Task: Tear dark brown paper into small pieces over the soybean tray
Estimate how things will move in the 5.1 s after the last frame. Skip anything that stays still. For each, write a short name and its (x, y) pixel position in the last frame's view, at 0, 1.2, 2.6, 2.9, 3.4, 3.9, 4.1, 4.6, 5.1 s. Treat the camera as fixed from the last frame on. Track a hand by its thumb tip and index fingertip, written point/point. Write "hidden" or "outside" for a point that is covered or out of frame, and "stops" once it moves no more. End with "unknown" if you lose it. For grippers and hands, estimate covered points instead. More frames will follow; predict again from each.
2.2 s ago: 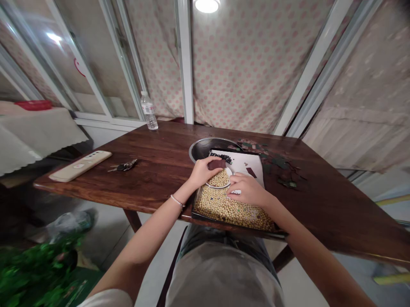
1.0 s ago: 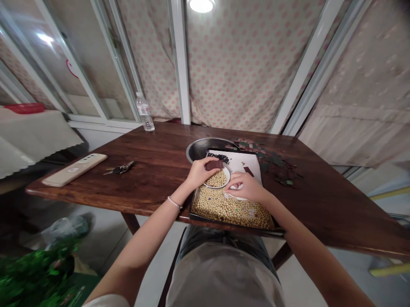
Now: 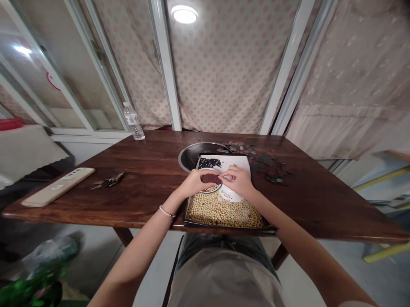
dark brown paper piece: (211, 179) (210, 178) (201, 169) (204, 169) (204, 171) (207, 173) (207, 177) (200, 165) (199, 161)
left hand: (216, 185)/(219, 176) (216, 184)/(219, 175) (207, 171)/(206, 163) (208, 173)/(208, 166) (210, 175)/(211, 167) (214, 178)/(216, 171) (215, 180)/(218, 172) (205, 167)/(203, 161) (207, 165)/(202, 158)
right hand: (222, 177)/(221, 180) (220, 181)/(219, 184) (213, 201)/(214, 200) (214, 201)/(212, 199) (214, 201)/(210, 199) (218, 177)/(216, 177) (218, 175)/(217, 176) (216, 180)/(214, 176) (216, 201)/(214, 198)

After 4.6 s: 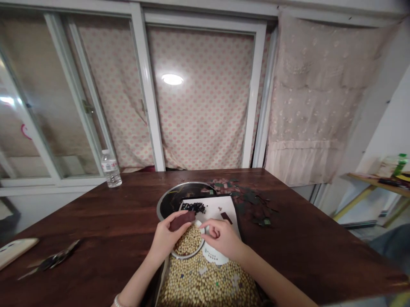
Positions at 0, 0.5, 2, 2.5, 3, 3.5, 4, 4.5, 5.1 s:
dark brown paper piece: (183, 221) (181, 216) (192, 233) (193, 234) (193, 235) (193, 233) (178, 219) (181, 221) (188, 227)
left hand: (188, 223)/(187, 214) (190, 220)/(185, 211) (199, 239)/(202, 226) (200, 240)/(202, 227) (201, 241)/(203, 227) (199, 238)/(201, 224) (185, 220)/(182, 211) (189, 224)/(187, 214) (194, 232)/(195, 220)
right hand: (202, 238)/(199, 233) (203, 271)/(200, 266) (206, 233)/(203, 236) (206, 237)/(204, 240) (207, 237)/(204, 240) (207, 237)/(204, 241) (211, 253)/(208, 258) (205, 260)/(210, 264) (204, 244)/(203, 246)

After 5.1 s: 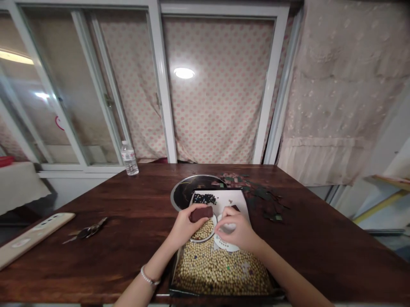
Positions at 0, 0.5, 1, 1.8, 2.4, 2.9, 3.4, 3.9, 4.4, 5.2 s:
dark brown paper piece: (201, 213) (203, 222) (205, 217) (196, 207) (196, 208) (197, 209) (204, 217) stops
left hand: (206, 218)/(207, 208) (209, 228)/(213, 215) (208, 222)/(209, 210) (203, 211)/(200, 202) (203, 211)/(201, 201) (204, 212)/(202, 202) (210, 222)/(211, 210) stops
right hand: (216, 230)/(215, 231) (216, 221)/(213, 222) (218, 221)/(216, 223) (217, 247)/(216, 252) (221, 246)/(216, 248) (221, 252)/(218, 257) (222, 256)/(220, 260) (223, 255)/(221, 258) (216, 254)/(215, 257) (213, 252)/(212, 256)

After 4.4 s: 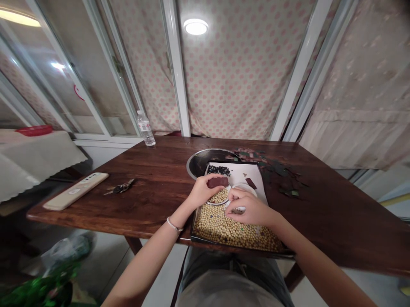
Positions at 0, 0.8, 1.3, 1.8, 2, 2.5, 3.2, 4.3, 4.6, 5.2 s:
dark brown paper piece: (218, 182) (218, 183) (222, 190) (221, 191) (222, 191) (221, 189) (220, 189) (221, 185) (222, 187) (204, 174)
left hand: (223, 187)/(224, 177) (225, 189)/(226, 178) (231, 199)/(234, 188) (231, 198)/(233, 188) (231, 198)/(233, 187) (230, 196)/(232, 185) (229, 196)/(231, 184) (227, 192)/(229, 181) (228, 193)/(230, 182) (210, 173)/(206, 164)
right hand: (228, 214)/(227, 216) (226, 212)/(225, 215) (233, 190)/(231, 190) (233, 190)/(230, 192) (234, 190)/(231, 192) (235, 189)/(232, 192) (233, 190)/(231, 191) (233, 186)/(231, 189) (234, 187)/(231, 189) (270, 165)/(271, 174)

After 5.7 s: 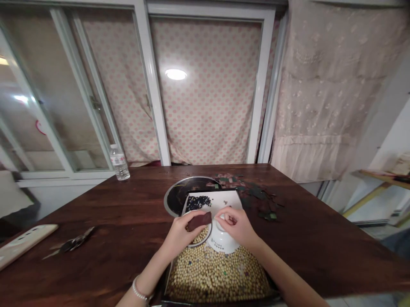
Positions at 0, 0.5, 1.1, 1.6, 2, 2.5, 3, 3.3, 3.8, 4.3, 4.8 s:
dark brown paper piece: (199, 221) (200, 224) (192, 214) (189, 212) (191, 213) (192, 213) (193, 214) (195, 216) (199, 221) (201, 226) (201, 227)
left hand: (204, 226)/(206, 215) (205, 229)/(208, 216) (198, 218)/(197, 207) (196, 215)/(193, 205) (197, 216)/(194, 206) (198, 217)/(196, 206) (200, 218)/(197, 207) (202, 220)/(200, 209) (204, 226)/(206, 213) (208, 233)/(211, 220) (208, 234)/(211, 221)
right hand: (218, 218)/(218, 219) (211, 223)/(208, 225) (230, 206)/(233, 213) (212, 230)/(210, 223) (212, 249)/(211, 253) (209, 253)/(212, 257) (210, 256)/(214, 259) (210, 255)/(214, 258) (215, 227)/(214, 229) (213, 224)/(211, 228) (212, 225)/(211, 231)

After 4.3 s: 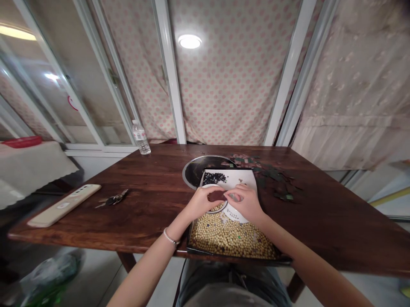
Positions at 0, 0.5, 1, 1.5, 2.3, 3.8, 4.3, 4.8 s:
dark brown paper piece: (217, 195) (217, 196) (217, 195) (207, 183) (208, 184) (215, 196) (209, 185) (213, 189)
left hand: (223, 202)/(226, 191) (223, 202)/(227, 192) (222, 200)/(224, 189) (213, 187)/(211, 178) (213, 188)/(212, 178) (222, 203)/(225, 192) (215, 189)/(212, 180) (219, 195)/(219, 185)
right hand: (228, 195)/(226, 198) (227, 196)/(225, 200) (229, 195)/(227, 198) (229, 202)/(226, 205) (227, 219)/(231, 223) (227, 196)/(224, 197) (224, 216)/(224, 219) (224, 211)/(223, 215)

